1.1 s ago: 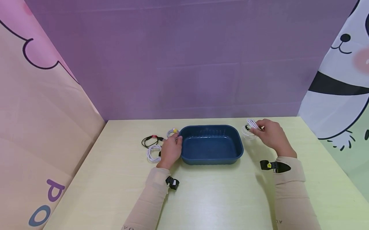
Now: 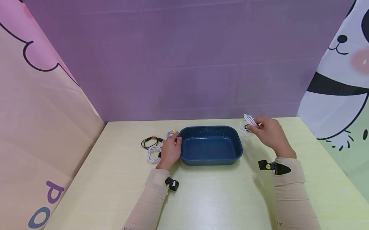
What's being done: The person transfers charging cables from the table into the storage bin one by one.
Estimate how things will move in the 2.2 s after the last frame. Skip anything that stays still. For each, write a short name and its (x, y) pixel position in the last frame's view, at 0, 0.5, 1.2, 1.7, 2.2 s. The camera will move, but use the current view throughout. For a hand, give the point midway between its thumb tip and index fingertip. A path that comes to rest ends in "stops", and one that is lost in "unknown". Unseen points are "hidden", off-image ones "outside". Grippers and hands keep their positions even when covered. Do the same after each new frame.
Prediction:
white coiled charging cable: (248, 123) (247, 123) (239, 127) (235, 130) (228, 136)
right hand: (243, 127) (242, 127) (236, 129) (231, 131) (224, 136)

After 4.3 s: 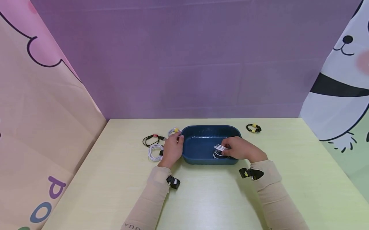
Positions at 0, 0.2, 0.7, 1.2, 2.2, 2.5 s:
right hand: (217, 152) (217, 153) (216, 155) (214, 155) (216, 142) (223, 134)

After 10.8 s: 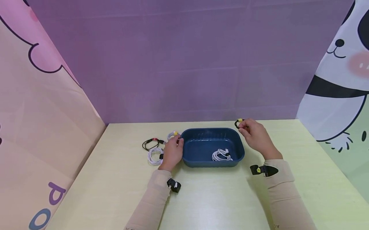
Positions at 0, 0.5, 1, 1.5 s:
black coiled cable with yellow ties: (239, 123) (234, 124) (230, 127) (228, 128)
right hand: (233, 129) (228, 130) (224, 132) (221, 135)

